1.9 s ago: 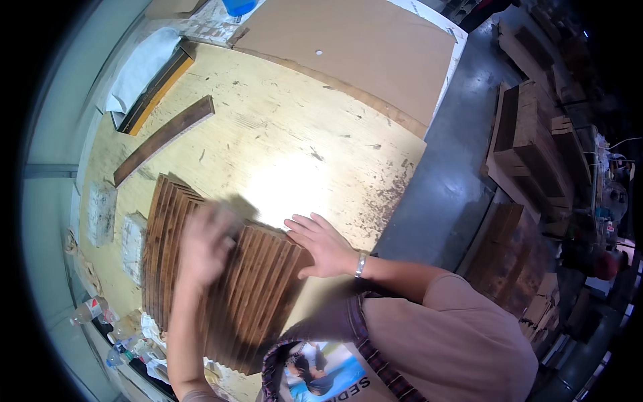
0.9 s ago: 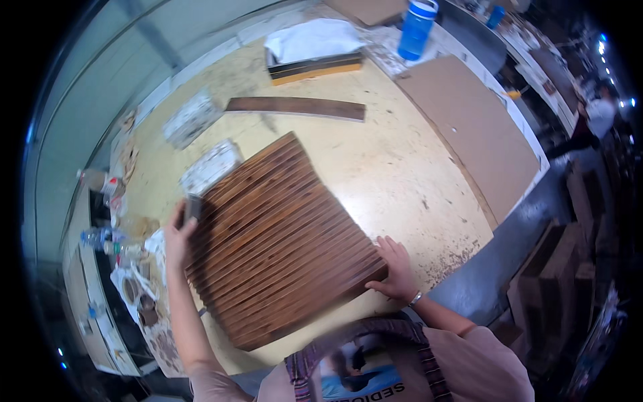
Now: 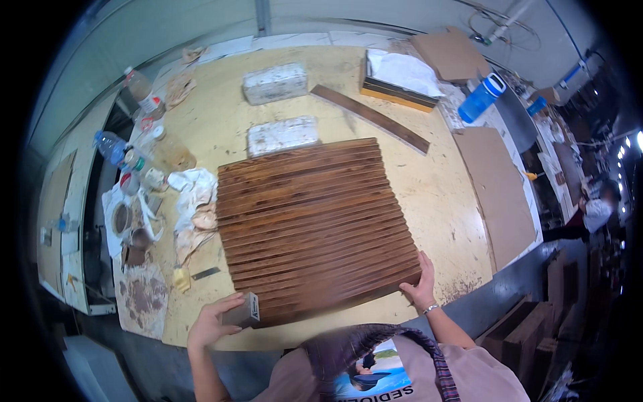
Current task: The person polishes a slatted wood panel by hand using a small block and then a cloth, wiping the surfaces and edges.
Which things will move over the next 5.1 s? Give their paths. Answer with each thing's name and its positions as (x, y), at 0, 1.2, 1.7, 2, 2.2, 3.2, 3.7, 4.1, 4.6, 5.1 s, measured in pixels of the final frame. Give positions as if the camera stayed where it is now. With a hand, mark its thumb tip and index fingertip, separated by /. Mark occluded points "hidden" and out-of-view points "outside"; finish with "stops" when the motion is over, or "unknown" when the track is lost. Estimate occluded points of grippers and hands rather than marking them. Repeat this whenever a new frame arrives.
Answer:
grey sanding block: (242, 312) hidden (164, 223) hidden hidden hidden hidden hidden hidden hidden
stained white cloth bundle: (196, 209) (195, 219) (241, 229) (173, 217) (176, 221) stops
small yellow sponge pad: (182, 279) (182, 279) (182, 279) (182, 279) (182, 279) (373, 279) (385, 267) (407, 252) (368, 240) (250, 282)
left hand: (237, 329)/(238, 297) (163, 219)/(167, 204) (228, 230)/(234, 209) (151, 217)/(143, 203) (169, 259)/(155, 248) (347, 280)/(367, 267) (361, 269)/(380, 252) (379, 255)/(401, 241) (343, 242)/(359, 222) (239, 285)/(240, 261)
right hand: (397, 287)/(419, 252) (395, 284)/(418, 250) (394, 281)/(416, 248) (394, 282)/(417, 249) (394, 283)/(418, 250) (382, 282)/(401, 251) unknown

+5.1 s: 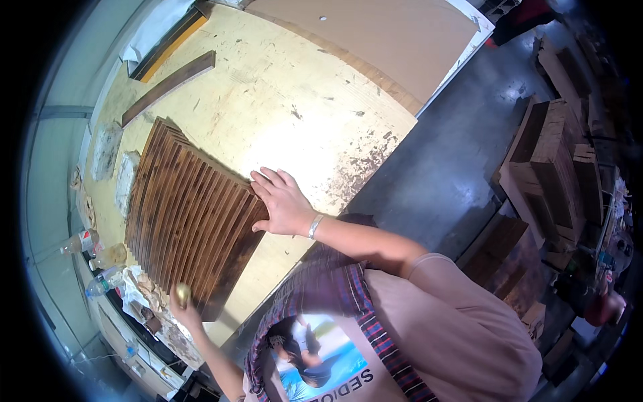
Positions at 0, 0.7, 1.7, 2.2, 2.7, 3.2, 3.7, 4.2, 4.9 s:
small yellow sponge pad: (183, 293) (230, 208) (201, 241) (190, 270) (187, 300) (190, 293) (190, 284) (242, 224) (196, 317)
left hand: (188, 296)/(173, 283) (230, 220)/(222, 196) (200, 249)/(203, 227) (188, 273)/(193, 259) (187, 300)/(189, 290) (190, 296)/(187, 282) (199, 286)/(186, 272) (244, 224)/(243, 201) (201, 321)/(188, 309)
right hand: (255, 227)/(255, 181) (258, 226)/(258, 179) (263, 218)/(260, 172) stops

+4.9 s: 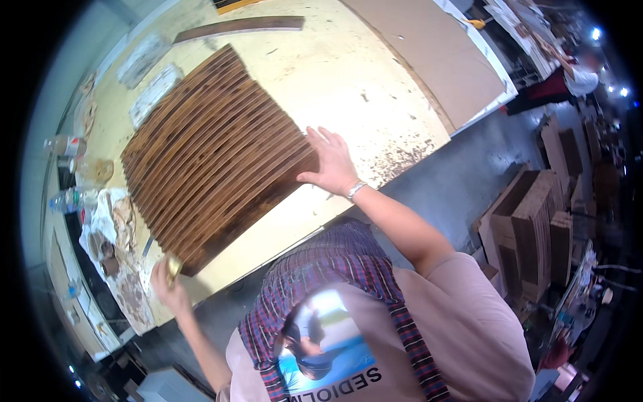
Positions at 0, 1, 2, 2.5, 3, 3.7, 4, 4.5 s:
stained white cloth bundle: (115, 217) (115, 217) (115, 217) (115, 217) (115, 217) (115, 217) (117, 215) (112, 174)
small yellow sponge pad: (173, 267) (203, 222) (157, 264) (156, 270) (145, 291) stops
left hand: (173, 276)/(165, 258) (216, 225)/(216, 206) (167, 268)/(155, 254) (165, 271)/(156, 265) (180, 254)/(184, 258) (119, 233)/(113, 230) (121, 228)/(119, 225) (102, 195)/(96, 188)
right hand: (297, 178)/(309, 134) (305, 176)/(314, 127) (308, 176)/(316, 128) (310, 177)/(316, 129) (322, 162)/(340, 134) (241, 199)/(233, 175) (244, 204)/(235, 179) (252, 205)/(236, 181)

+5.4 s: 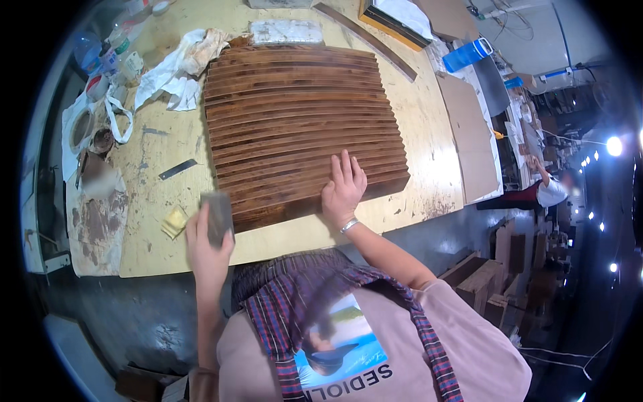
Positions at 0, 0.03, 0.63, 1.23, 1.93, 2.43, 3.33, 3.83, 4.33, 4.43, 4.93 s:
grey sanding block: (217, 217) (217, 228) (202, 205) (198, 202) (202, 232) (190, 184) (203, 176) (199, 71) (203, 71) (192, 60) (205, 81)
left hand: (218, 238)/(198, 207) (216, 246)/(197, 216) (209, 225)/(191, 199) (205, 223)/(191, 196) (207, 245)/(194, 217) (195, 202)/(183, 172) (196, 191)/(196, 156) (200, 81)/(199, 60) (198, 78)/(199, 62) (193, 66)/(192, 53) (194, 93)/(200, 69)

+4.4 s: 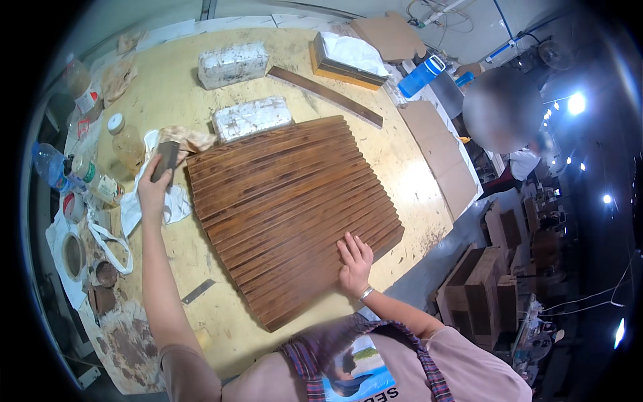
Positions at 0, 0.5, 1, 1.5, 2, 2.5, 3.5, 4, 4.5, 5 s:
grey sanding block: (165, 162) (187, 187) (202, 266) (146, 223) stops
putty knife: hidden hidden hidden hidden (94, 296) (86, 305) (198, 288) (215, 307) (226, 314) (228, 314)
left hand: (170, 174)/(164, 157) (184, 209)/(181, 180) (198, 285)/(193, 254) (155, 336)/(151, 331) (103, 325)/(94, 318) (88, 316)/(86, 312) (181, 297)/(180, 291) (196, 305)/(198, 302) (208, 312)/(209, 309) (208, 311)/(210, 308)

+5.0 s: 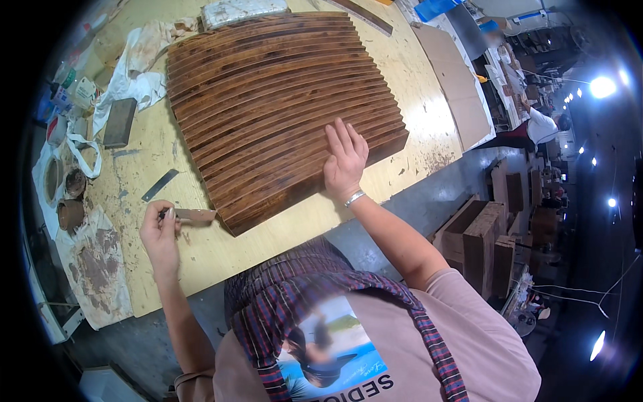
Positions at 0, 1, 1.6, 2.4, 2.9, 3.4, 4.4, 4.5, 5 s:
putty knife: (191, 215) (188, 215) (193, 216) (99, 204) (63, 215) hidden hidden hidden hidden
left hand: (169, 211)/(171, 207) (167, 215)/(170, 210) (171, 215)/(172, 211) (87, 220)/(86, 216) (59, 233)/(56, 238) (111, 183)/(110, 179) (144, 251)/(132, 242) (153, 253)/(135, 244) (160, 247)/(140, 241)

